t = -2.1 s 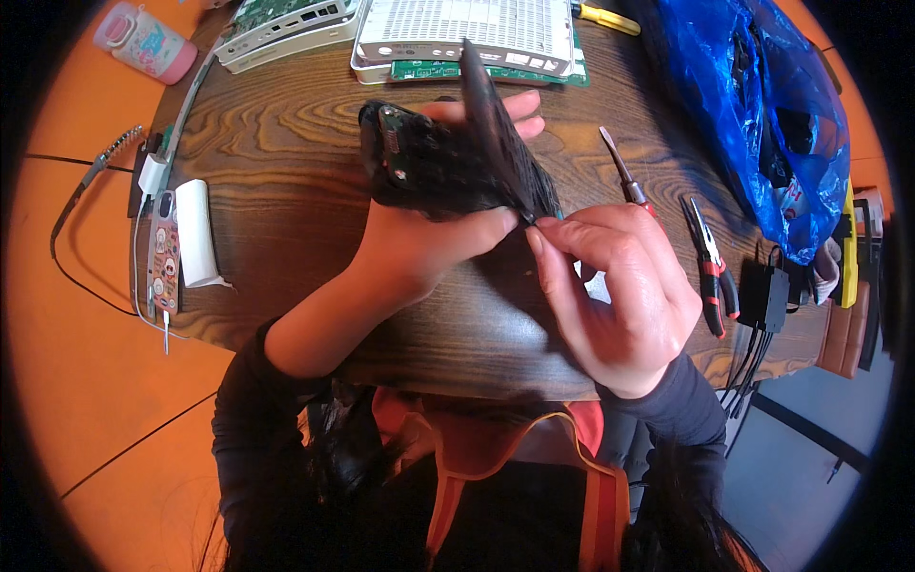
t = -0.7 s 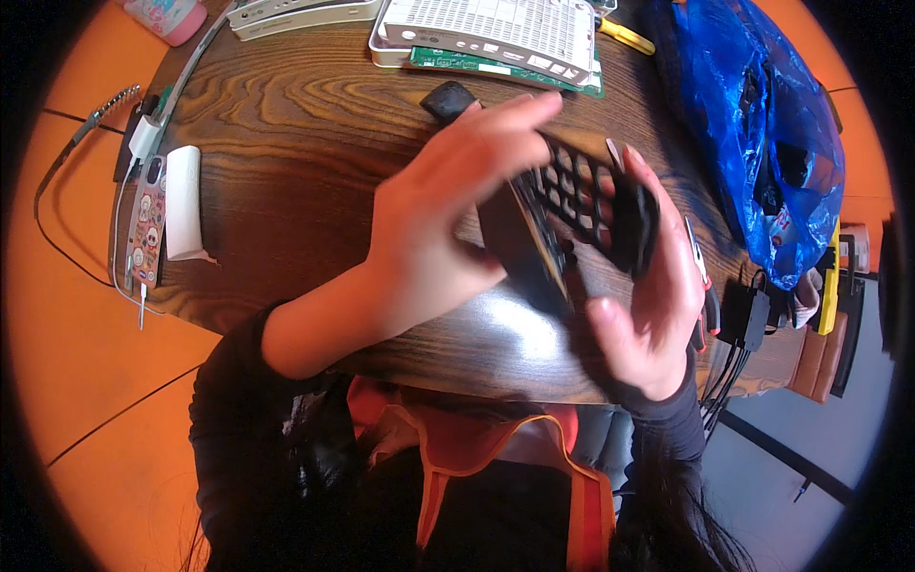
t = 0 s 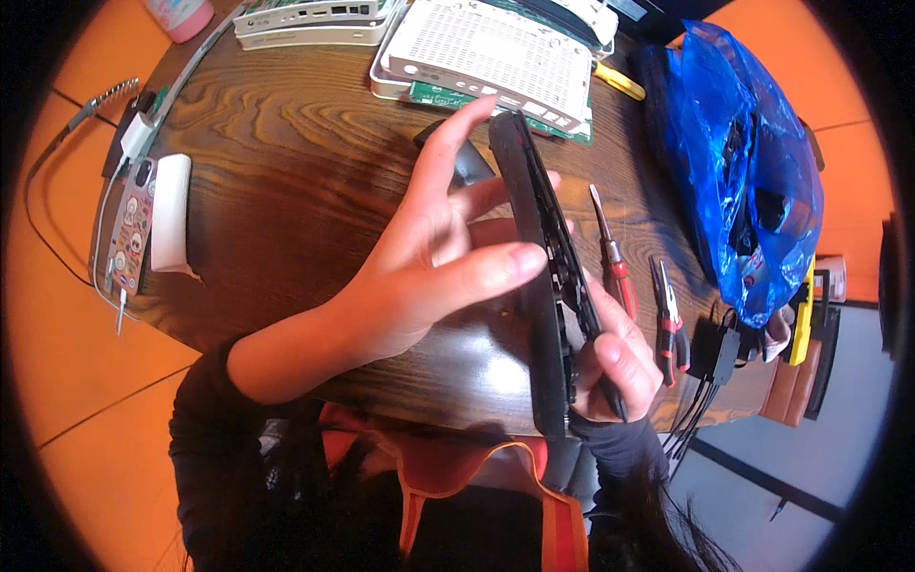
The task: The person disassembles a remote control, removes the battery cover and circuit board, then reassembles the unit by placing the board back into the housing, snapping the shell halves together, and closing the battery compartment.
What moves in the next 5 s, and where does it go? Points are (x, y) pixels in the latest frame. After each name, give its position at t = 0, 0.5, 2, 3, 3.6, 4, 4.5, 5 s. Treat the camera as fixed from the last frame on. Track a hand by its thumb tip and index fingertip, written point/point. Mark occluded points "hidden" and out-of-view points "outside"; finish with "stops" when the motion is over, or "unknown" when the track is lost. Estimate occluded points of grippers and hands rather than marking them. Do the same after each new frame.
black remote control body (back housing): (540, 279) (506, 270) (530, 289) (464, 274) (474, 270) (488, 311) (527, 375) (619, 350)
black perforated remote faceplate: (565, 265) (533, 262) (524, 323) (520, 313) (536, 307) (536, 307) (536, 307) (525, 306)
rubber keypad membrane: hidden hidden hidden (458, 283) (470, 277) (484, 316) (527, 377) (623, 351)
red-handled screwdriver: (612, 255) (612, 255) (679, 251) (587, 219) (612, 206) (617, 225) stops
black button strip: hidden hidden hidden (453, 293) (469, 277) (471, 326) (513, 387) (622, 352)
black navigation ring button: hidden (526, 227) hidden (471, 259) (501, 240) (512, 300) (552, 378) (646, 357)
round black center button: hidden hidden hidden hidden (501, 240) (512, 300) (552, 378) (646, 357)
small red button cap: hidden (499, 148) hidden hidden hidden hidden hidden (659, 381)
left hand: (524, 258)/(495, 112) (487, 227)/(504, 113) (525, 300)/(579, 203) (485, 197)/(515, 189) (491, 186)/(534, 200) (526, 213)/(548, 227) (523, 250)/(535, 306) (461, 290)/(513, 302)
right hand: (553, 359)/(582, 318) (508, 376)/(543, 288) (706, 260)/(694, 225) (635, 250)/(607, 212) (632, 219)/(623, 174) (557, 348)/(595, 199) (598, 382)/(583, 297) (657, 395)/(690, 340)

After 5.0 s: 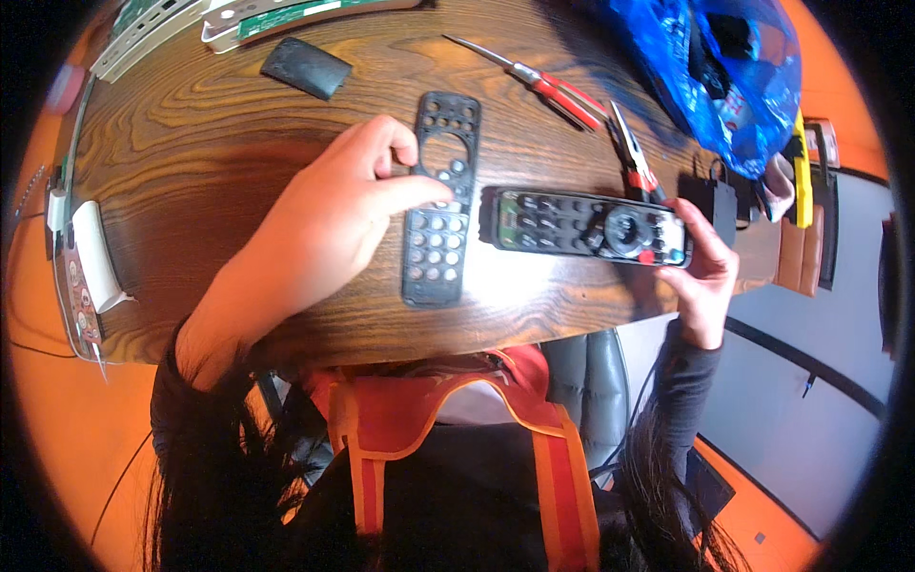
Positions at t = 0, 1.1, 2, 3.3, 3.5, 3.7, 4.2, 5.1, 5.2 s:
black remote control body (back housing): (589, 227) (535, 200) (527, 221) (524, 227) (522, 229) (523, 223) (527, 211) stops
black perforated remote faceplate: (440, 200) (399, 204) stops
green and orange remote circuit board: hidden hidden hidden hidden hidden (519, 147) (529, 207) stops
rubber keypad membrane: (593, 227) (539, 204) (520, 221) (517, 230) (518, 233) (522, 234) (578, 279) (596, 214) (595, 212)
black button strip: (593, 229) (540, 183) (565, 175) (579, 161) stops
black navigation ring button: (623, 230) (552, 213) hidden hidden hidden hidden (576, 190) stops
round black center button: (623, 230) (550, 210) (541, 260) (527, 273) (522, 275) (523, 270) (531, 279) (548, 297) (548, 297)
small red button cap: (646, 257) (530, 242) (521, 276) (505, 286) (498, 284) (499, 283) hidden hidden hidden
left hand: (365, 206)/(428, 200) (424, 358)/(451, 349) (526, 325)/(525, 295) (524, 337)/(508, 332) (522, 336)/(500, 333) (520, 330)/(505, 329) (506, 319)/(503, 319) (496, 311)/(489, 296) (492, 312)/(487, 298)
right hand: (648, 275)/(675, 202) (544, 233)/(565, 185) (572, 201)/(581, 171) (562, 180)/(571, 136) (526, 204)/(549, 138) (517, 222)/(545, 156) (588, 311)/(592, 274) (618, 209)/(620, 158) (616, 201)/(617, 147)

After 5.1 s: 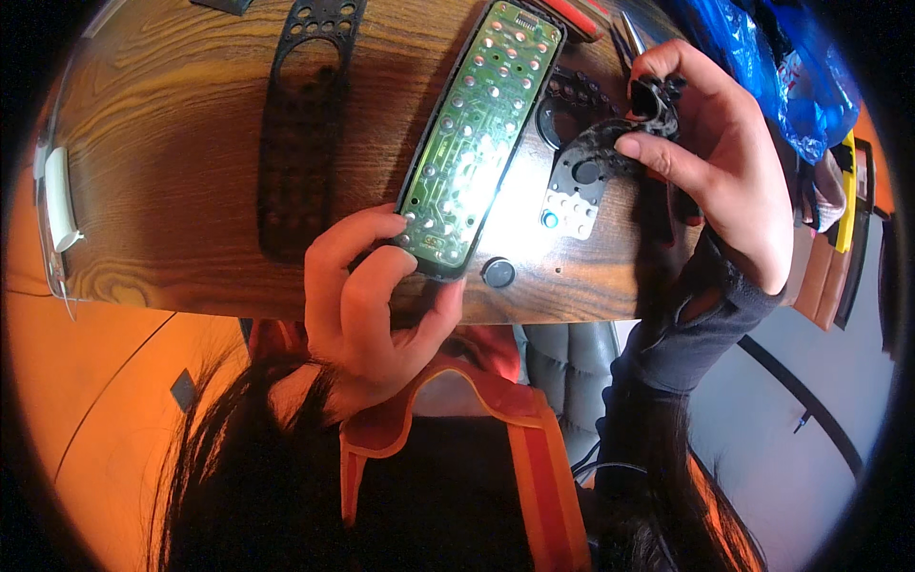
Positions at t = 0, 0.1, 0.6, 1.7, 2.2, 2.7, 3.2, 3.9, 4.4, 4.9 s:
black remote control body (back housing): (476, 140) (478, 140) (480, 122) stops
rubber keypad membrane: (593, 160) (594, 158) (594, 153) (596, 139) stops
small red button cap: hidden hidden hidden hidden hidden hidden hidden (613, 245) (583, 226) (585, 228)
left hand: (440, 273)/(411, 250) (436, 274)/(410, 253) (441, 314)/(451, 318) (404, 367)/(436, 379) (430, 369)/(476, 365) (470, 216)/(511, 204) (437, 282)/(480, 264) (374, 256)/(395, 211) stops
right hand: (626, 157)/(633, 85) (626, 148)/(631, 73) (624, 147)/(635, 85) (624, 411)/(617, 392) (489, 292)/(494, 279) (498, 295)/(500, 291) (578, 308)/(591, 310) (604, 259)/(625, 242) (579, 237)/(592, 224) (577, 236)/(593, 219)

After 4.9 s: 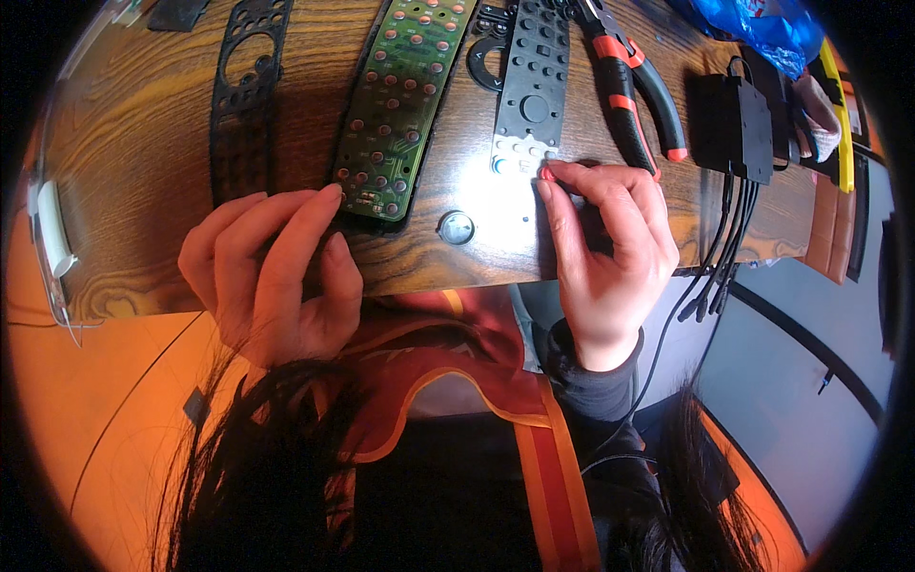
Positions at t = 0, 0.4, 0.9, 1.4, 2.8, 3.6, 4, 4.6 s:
black remote control body (back housing): (400, 107) (400, 107) (400, 107) (409, 89) (353, 179) (360, 224) (364, 223) (353, 217)
green and orange remote circuit board: (402, 104) (402, 104) (402, 104) (411, 87) (353, 179) (360, 226) (364, 223) (354, 217)
round black center button: (456, 227) (456, 227) (456, 227) (487, 178) (587, 150) (587, 150) hidden hidden
left hand: (322, 230)/(329, 184) (324, 230)/(331, 185) (333, 236)/(341, 200) (366, 244)/(371, 214) (289, 281)/(219, 251) (274, 283)/(213, 231) (284, 286)/(213, 232) (294, 279)/(222, 223)
right hand: (547, 189)/(559, 166) (550, 188)/(559, 171) (541, 213)/(566, 197) (498, 202)/(514, 179) (486, 218)/(486, 200) (496, 218)/(498, 206) (504, 96)/(506, 70) (452, 244)/(423, 166)

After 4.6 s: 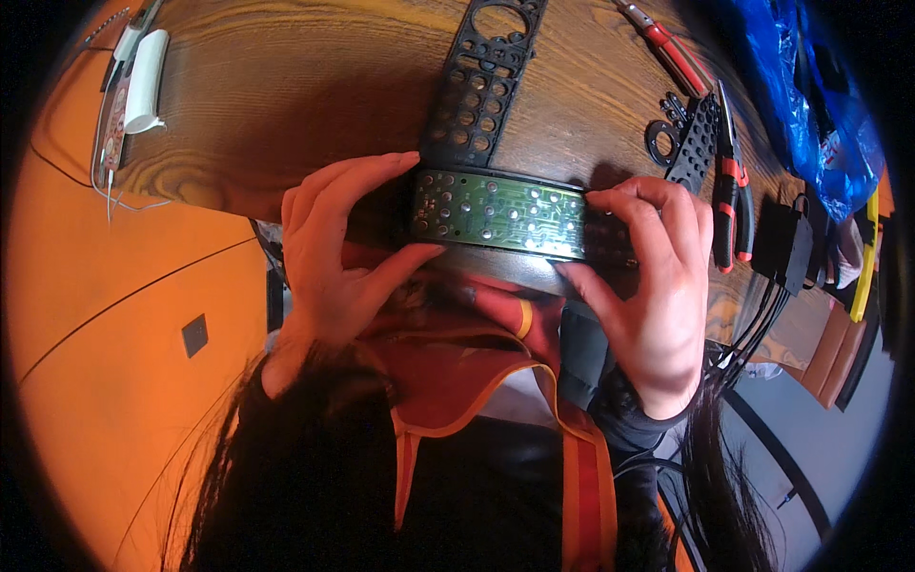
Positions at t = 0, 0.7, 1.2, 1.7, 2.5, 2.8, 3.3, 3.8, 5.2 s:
black remote control body (back housing): (515, 214) (516, 216) (517, 210) (515, 216) (503, 172) (500, 173) (514, 179) (517, 187) (601, 169)
green and orange remote circuit board: (515, 214) (518, 216) (520, 211) (576, 249) (657, 239) (652, 243) (644, 252) (672, 261) (683, 269)
left hand: (429, 246)/(399, 162) (429, 247)/(400, 160) (447, 264)/(416, 182) (454, 275)/(428, 189) (412, 227)/(361, 137) (406, 228)/(362, 137) (414, 232)/(381, 150) (428, 242)/(393, 159) (674, 180)/(703, 118)
right hand: (586, 268)/(603, 202) (580, 270)/(605, 234) (581, 263)/(586, 186) (591, 265)/(628, 214) (667, 289)/(673, 173) (660, 294)/(673, 181) (674, 296)/(654, 187) (724, 323)/(683, 192) (710, 350)/(597, 252)

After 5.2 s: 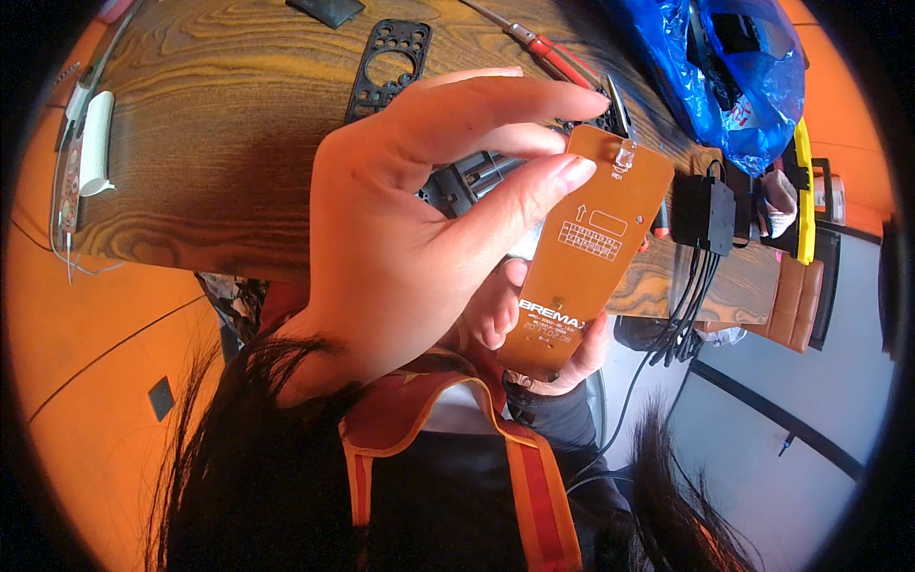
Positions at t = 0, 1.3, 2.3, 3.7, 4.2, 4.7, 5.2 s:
green and orange remote circuit board: (586, 255) (560, 249) (496, 249) (501, 290) (484, 252) (467, 260) (466, 261)
left hand: (541, 176)/(561, 114) (488, 181)/(524, 109) (448, 324)/(392, 162) (397, 311)/(380, 294) (371, 241)/(352, 219) (354, 240)/(324, 229) (345, 244)/(313, 236)
right hand: (631, 322)/(499, 256) (632, 307)/(483, 282) (546, 303)/(632, 211) (588, 275)/(641, 293) (615, 261)/(629, 209) (582, 271)/(614, 211) (583, 271)/(610, 210)

